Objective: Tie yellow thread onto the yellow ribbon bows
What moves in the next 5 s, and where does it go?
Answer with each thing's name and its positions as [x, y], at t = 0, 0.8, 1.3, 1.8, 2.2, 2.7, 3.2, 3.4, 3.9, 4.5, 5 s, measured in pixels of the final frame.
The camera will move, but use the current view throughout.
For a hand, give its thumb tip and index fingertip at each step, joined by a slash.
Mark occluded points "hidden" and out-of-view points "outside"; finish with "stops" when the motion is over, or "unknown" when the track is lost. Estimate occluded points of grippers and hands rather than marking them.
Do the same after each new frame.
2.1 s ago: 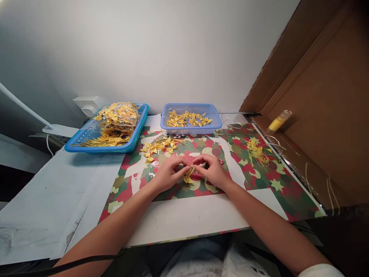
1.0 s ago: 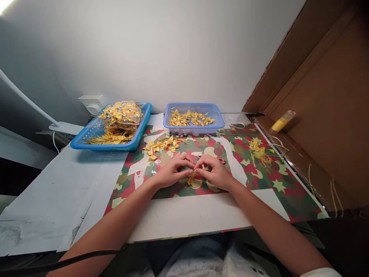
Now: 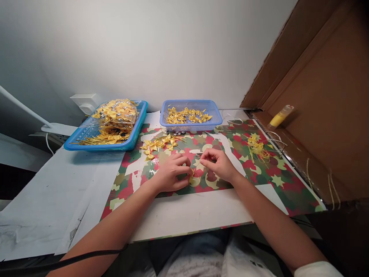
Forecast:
yellow ribbon bow with thread: [190, 175] [190, 176] [189, 178] [187, 179] [189, 181] [190, 180] [189, 178] [189, 177] [189, 165] [190, 168] [190, 175]
left hand: [189, 176]/[190, 178] [189, 170]/[189, 172] [192, 172]/[192, 173] [187, 180]/[190, 183] [196, 187]/[193, 184] [196, 189]/[192, 183] [194, 184]/[192, 181] [193, 178]/[190, 179] [190, 162]/[185, 168] [191, 161]/[187, 168] [193, 168]/[187, 174]
right hand: [200, 161]/[202, 163] [201, 159]/[203, 161] [201, 158]/[203, 160] [201, 156]/[203, 159] [203, 153]/[205, 156] [205, 151]/[206, 154] [201, 150]/[202, 152] [201, 154]/[200, 146] [195, 169]/[193, 169] [195, 166]/[193, 167] [198, 162]/[196, 163]

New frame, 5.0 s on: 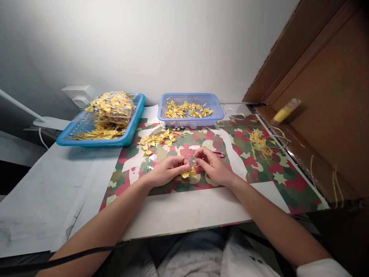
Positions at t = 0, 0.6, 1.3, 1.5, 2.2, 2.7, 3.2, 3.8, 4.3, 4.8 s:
yellow ribbon bow with thread: [189, 172] [188, 173] [191, 171] [190, 173] [186, 179] [186, 180] [190, 171] [189, 176] stops
left hand: [193, 165]/[186, 171] [192, 162]/[187, 169] [191, 164]/[186, 170] [190, 167]/[186, 172] [180, 168]/[182, 167] [182, 170]/[182, 164] [180, 165]/[182, 167] [186, 167]/[185, 170] [193, 172]/[189, 174] [193, 169]/[191, 176]
right hand: [197, 159]/[195, 159] [192, 165]/[193, 169] [199, 161]/[191, 160] [196, 166]/[190, 170] [192, 169]/[193, 175] [191, 169]/[191, 174] [194, 166]/[193, 170] stops

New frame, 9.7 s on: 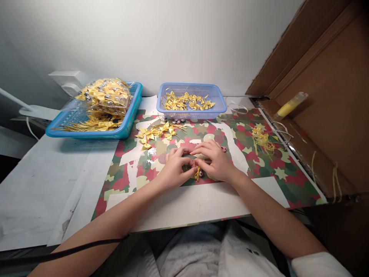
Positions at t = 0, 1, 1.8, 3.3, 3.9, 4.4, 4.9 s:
left hand: [196, 167]/[195, 173] [196, 169]/[195, 173] [196, 169]/[195, 173] [195, 167]/[193, 168] [193, 166]/[191, 166] stops
right hand: [198, 160]/[192, 161] [196, 163]/[194, 165] [196, 164]/[194, 168] [198, 171]/[199, 172] [197, 169]/[198, 172] [200, 166]/[198, 172] [197, 167]/[198, 171]

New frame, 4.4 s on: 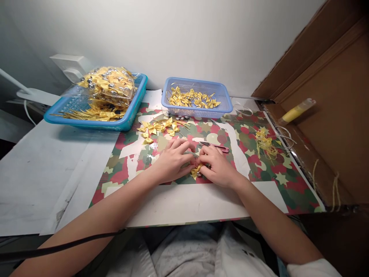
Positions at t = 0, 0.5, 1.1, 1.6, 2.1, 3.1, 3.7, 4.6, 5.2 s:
yellow ribbon bow with thread: [197, 171] [196, 171] [197, 172] [197, 172] [198, 173] [191, 166] [198, 149] [191, 152] [176, 134]
left hand: [194, 163]/[191, 164] [194, 163]/[192, 164] [190, 159]/[188, 164] [190, 159]/[187, 164] [193, 160]/[190, 162] [190, 151]/[187, 151] [194, 153]/[190, 156] [192, 148]/[188, 147] [177, 134]/[173, 133]
right hand: [202, 165]/[199, 171] [198, 166]/[199, 170] [200, 167]/[202, 171] [200, 168]/[201, 171] [198, 163]/[199, 171] [199, 159]/[201, 159] [203, 153]/[207, 159] [196, 158]/[197, 156] [193, 188]/[191, 194]

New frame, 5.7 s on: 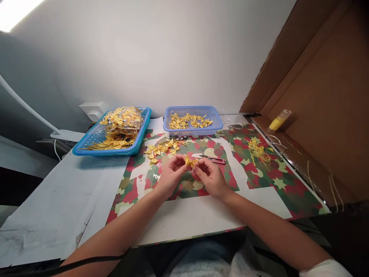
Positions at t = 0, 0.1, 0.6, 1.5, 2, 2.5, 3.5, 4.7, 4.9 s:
yellow ribbon bow with thread: [191, 162] [190, 163] [193, 168] [195, 167] stops
left hand: [192, 164]/[187, 161] [194, 166]/[188, 165] [195, 169]/[190, 169] [196, 170]/[191, 175] [192, 169]/[190, 175] [192, 170]/[192, 176] [197, 172]/[191, 177] [197, 168]/[193, 180] [197, 169]/[196, 177]
right hand: [193, 169]/[195, 170] [194, 169]/[196, 168] [198, 169]/[197, 170] [196, 169]/[198, 173] [197, 171]/[198, 175] [199, 173]/[200, 176] [200, 171]/[201, 177] [201, 170]/[203, 176] [202, 167]/[203, 172]

